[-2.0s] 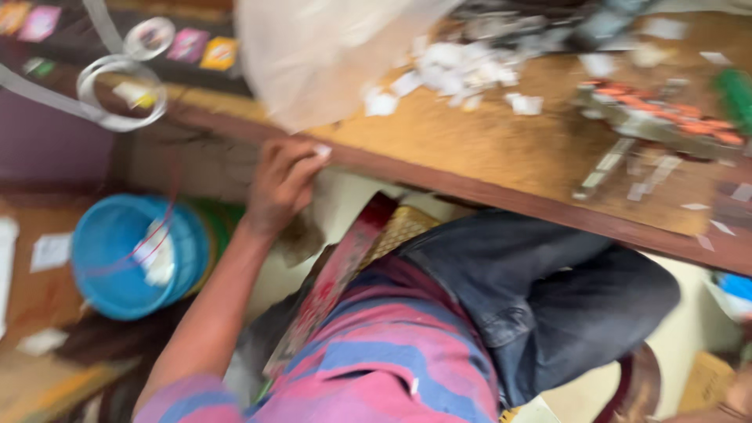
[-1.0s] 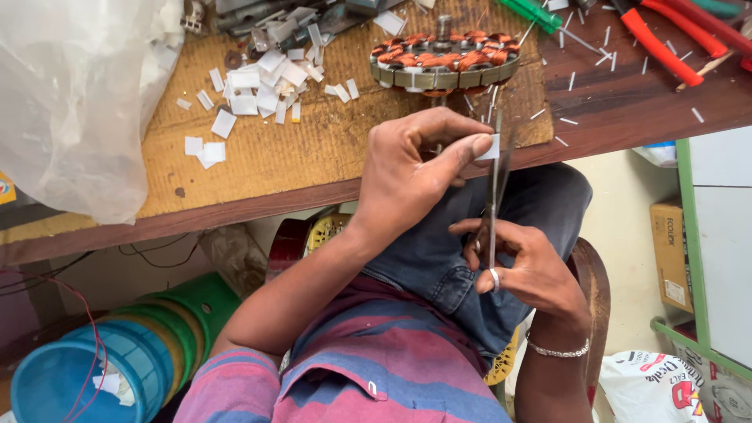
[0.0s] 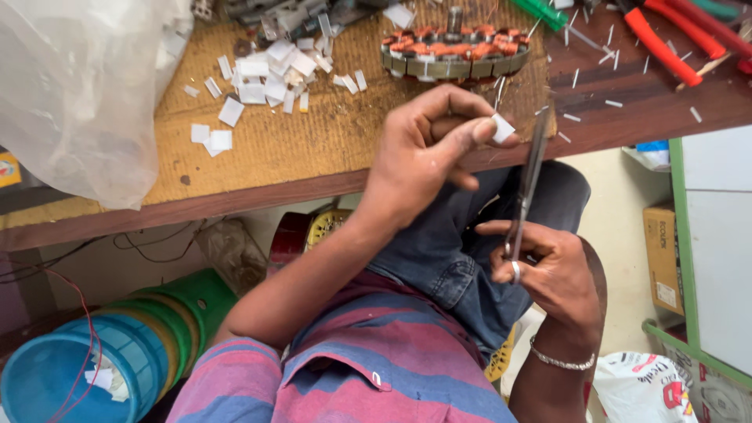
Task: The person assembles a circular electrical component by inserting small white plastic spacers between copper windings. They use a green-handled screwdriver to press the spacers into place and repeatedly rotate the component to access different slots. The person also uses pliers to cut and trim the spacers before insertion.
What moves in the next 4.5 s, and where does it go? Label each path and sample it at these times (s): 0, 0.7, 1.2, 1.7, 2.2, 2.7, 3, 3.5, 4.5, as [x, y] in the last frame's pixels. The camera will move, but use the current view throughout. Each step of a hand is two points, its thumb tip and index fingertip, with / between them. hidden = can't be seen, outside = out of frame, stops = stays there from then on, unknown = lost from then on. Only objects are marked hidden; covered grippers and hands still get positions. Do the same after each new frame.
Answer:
steel scissors: [528, 188] [523, 195] [516, 194] [609, 92] [605, 22] stops
small white plastic spacer: [502, 128] [528, 149] [512, 157] [446, 174] [457, 163] [479, 180] [471, 172] [471, 171] [463, 199]
left hand: [489, 123]/[495, 113] [517, 148]/[521, 131] [513, 142]/[511, 127] [439, 174]/[442, 169] [442, 166]/[446, 159] [463, 184]/[470, 178] [459, 180]/[460, 172] [460, 179]/[459, 163] [453, 208]/[455, 197]
right hand: [491, 277]/[486, 233] [478, 289]/[469, 228] [476, 286]/[469, 238] [597, 161]/[626, 127] [522, 159]/[522, 130] [482, 179]/[489, 176] [473, 175]/[484, 164] [476, 162]/[479, 161] [469, 202]/[481, 196]

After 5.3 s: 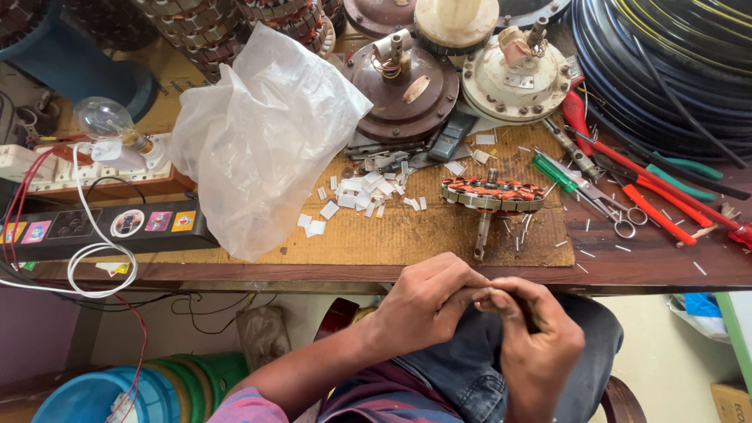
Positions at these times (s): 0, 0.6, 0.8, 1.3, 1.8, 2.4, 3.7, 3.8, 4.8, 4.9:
copper-wound stator with shaft: [492, 195] [492, 195] [492, 195] [492, 195] [497, 187] [492, 177] [490, 187] stops
small white plastic spacer: [488, 289] [489, 301] [489, 306] [518, 261] [549, 215] [513, 202] [518, 187] [519, 192] [516, 194] [514, 196]
left hand: [479, 294]/[480, 285] [477, 293]/[477, 279] [481, 322]/[485, 298] [480, 317]/[488, 303] [487, 196]/[515, 145] [495, 190]/[503, 120] [505, 199]/[521, 165] [506, 200]/[521, 167] [509, 200]/[511, 179] [508, 201]/[509, 178]
right hand: [496, 290]/[500, 279] [483, 292]/[489, 282] [501, 308]/[501, 303] [502, 314]/[495, 313] [553, 209]/[571, 210] [510, 198]/[524, 200] [524, 186]/[532, 186] [523, 189]/[532, 187] [523, 193]/[529, 188] [524, 199]/[527, 192]

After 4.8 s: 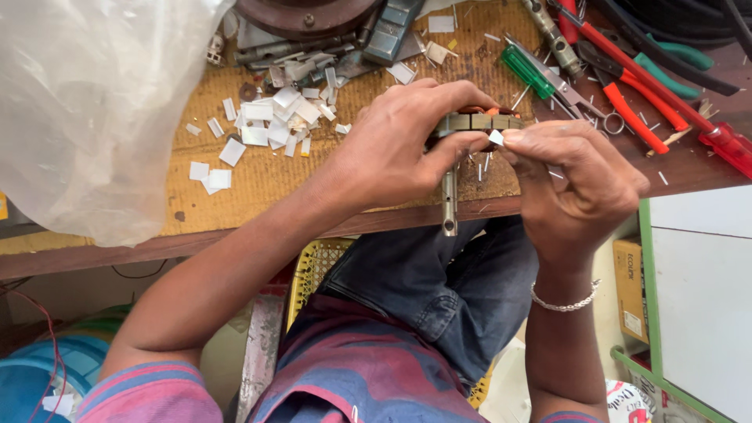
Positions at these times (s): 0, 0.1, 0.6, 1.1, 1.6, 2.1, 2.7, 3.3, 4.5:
copper-wound stator with shaft: [458, 125] [457, 126] [456, 129] [449, 136] [438, 154] [437, 174] [447, 170] [455, 175] [431, 171]
small white plastic spacer: [496, 137] [491, 139] [488, 137] [481, 143] [464, 168] [445, 183] [459, 182] [459, 189] [456, 192]
left hand: [483, 144]/[486, 108] [482, 143]/[483, 104] [481, 146]/[477, 104] [480, 157]/[469, 115] [455, 180]/[469, 136] [455, 206]/[443, 133] [465, 193]/[450, 138] [465, 195]/[449, 143] [462, 205]/[440, 165]
right hand: [505, 135]/[517, 130] [506, 141]/[513, 135] [506, 145]/[498, 139] [491, 138]/[485, 137] [460, 172]/[504, 141] [443, 188]/[465, 148] [454, 189]/[474, 145] [456, 183]/[473, 148] [447, 195]/[461, 169]

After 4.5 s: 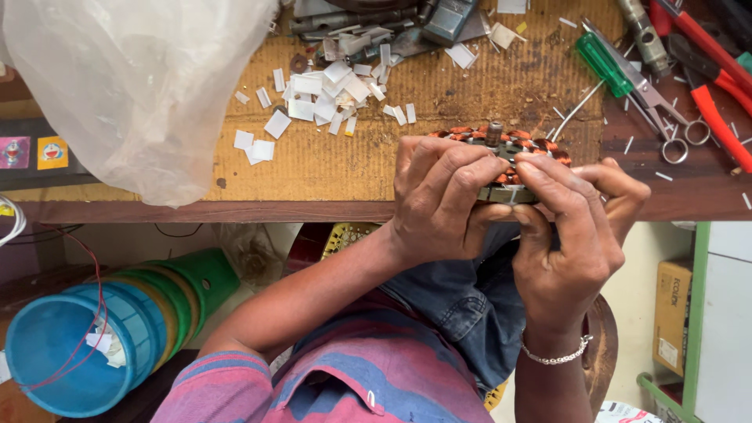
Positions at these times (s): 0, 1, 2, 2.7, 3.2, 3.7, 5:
copper-wound stator with shaft: [493, 167] [510, 167] [524, 169] [512, 168] [521, 169] [511, 166] [536, 172]
small white plastic spacer: [513, 192] [529, 194] [524, 180] [510, 175] [517, 176] hidden hidden
left hand: [518, 207]/[499, 159] [525, 217]/[525, 167] [500, 206]/[518, 115] [512, 196]/[506, 151] [506, 204]/[516, 168] [498, 199]/[520, 157] [538, 200]/[553, 141]
right hand: [503, 194]/[523, 167] [520, 212]/[574, 162] [529, 190]/[556, 158] [513, 187]/[547, 154] [526, 192]/[554, 158] [513, 196]/[541, 165] [573, 187]/[589, 129]

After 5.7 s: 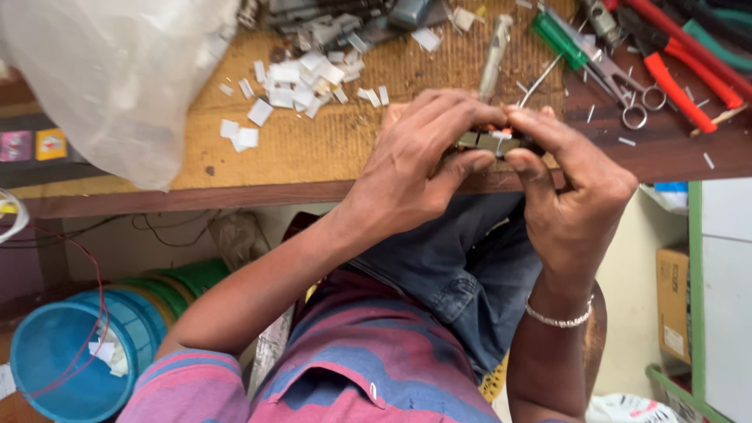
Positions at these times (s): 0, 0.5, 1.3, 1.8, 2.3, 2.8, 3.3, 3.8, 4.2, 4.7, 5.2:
copper-wound stator with shaft: [484, 139] [484, 139] [480, 113] [469, 106] [461, 114] [469, 116] [472, 102] [484, 96] [494, 104] [497, 109] [520, 106]
green-handled screwdriver: [577, 60] [577, 60] [577, 60] [743, 89] [601, 119] [596, 146] [623, 117] [685, 93] [686, 98] [658, 115] [610, 138]
left hand: [484, 156]/[500, 111] [489, 158]/[494, 123] [468, 141]/[490, 79] [488, 129]/[492, 77] [486, 138]/[488, 87] [504, 136]/[506, 85] [505, 117]/[504, 46] [473, 117]/[470, 38] [487, 129]/[509, 62] [500, 137]/[525, 69] [506, 123]/[558, 63]
right hand: [504, 147]/[525, 110] [490, 149]/[527, 101] [608, 81]/[632, 52] [732, 104]/outside [568, 127]/[610, 91] [578, 157]/[619, 127] [619, 128]/[650, 100] [697, 109]/[722, 69] [693, 115]/[720, 72] [651, 120]/[680, 89] [587, 137]/[613, 118]

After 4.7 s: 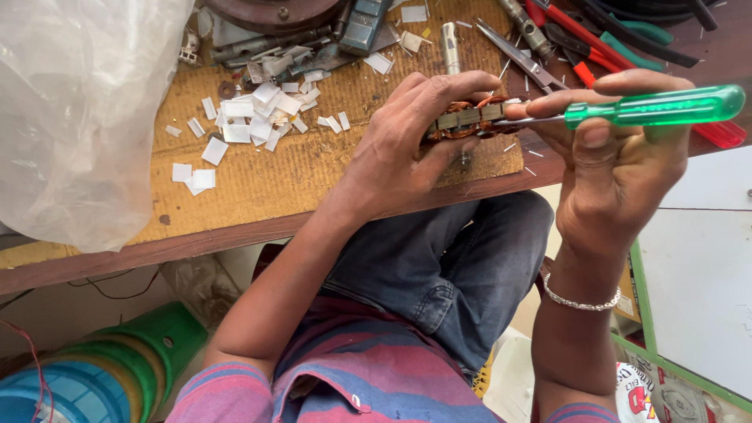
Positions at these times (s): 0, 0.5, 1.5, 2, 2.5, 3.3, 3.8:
copper-wound stator with shaft: [461, 120] [479, 115] [442, 84] [443, 82] [447, 87] [443, 103] [454, 111]
green-handled screwdriver: [599, 114] [563, 136] [523, 38] stops
left hand: [465, 145]/[484, 83] [467, 132]/[508, 75] [451, 96]/[463, 35] [450, 96]/[462, 36] [451, 108]/[467, 44] [460, 121]/[472, 59] [460, 129]/[480, 83]
right hand: [599, 119]/[612, 91] [548, 138]/[563, 119] [470, 94]/[460, 74] [488, 101]/[478, 69] [489, 113]/[489, 90] [488, 124]/[488, 103] [484, 120]/[492, 117]

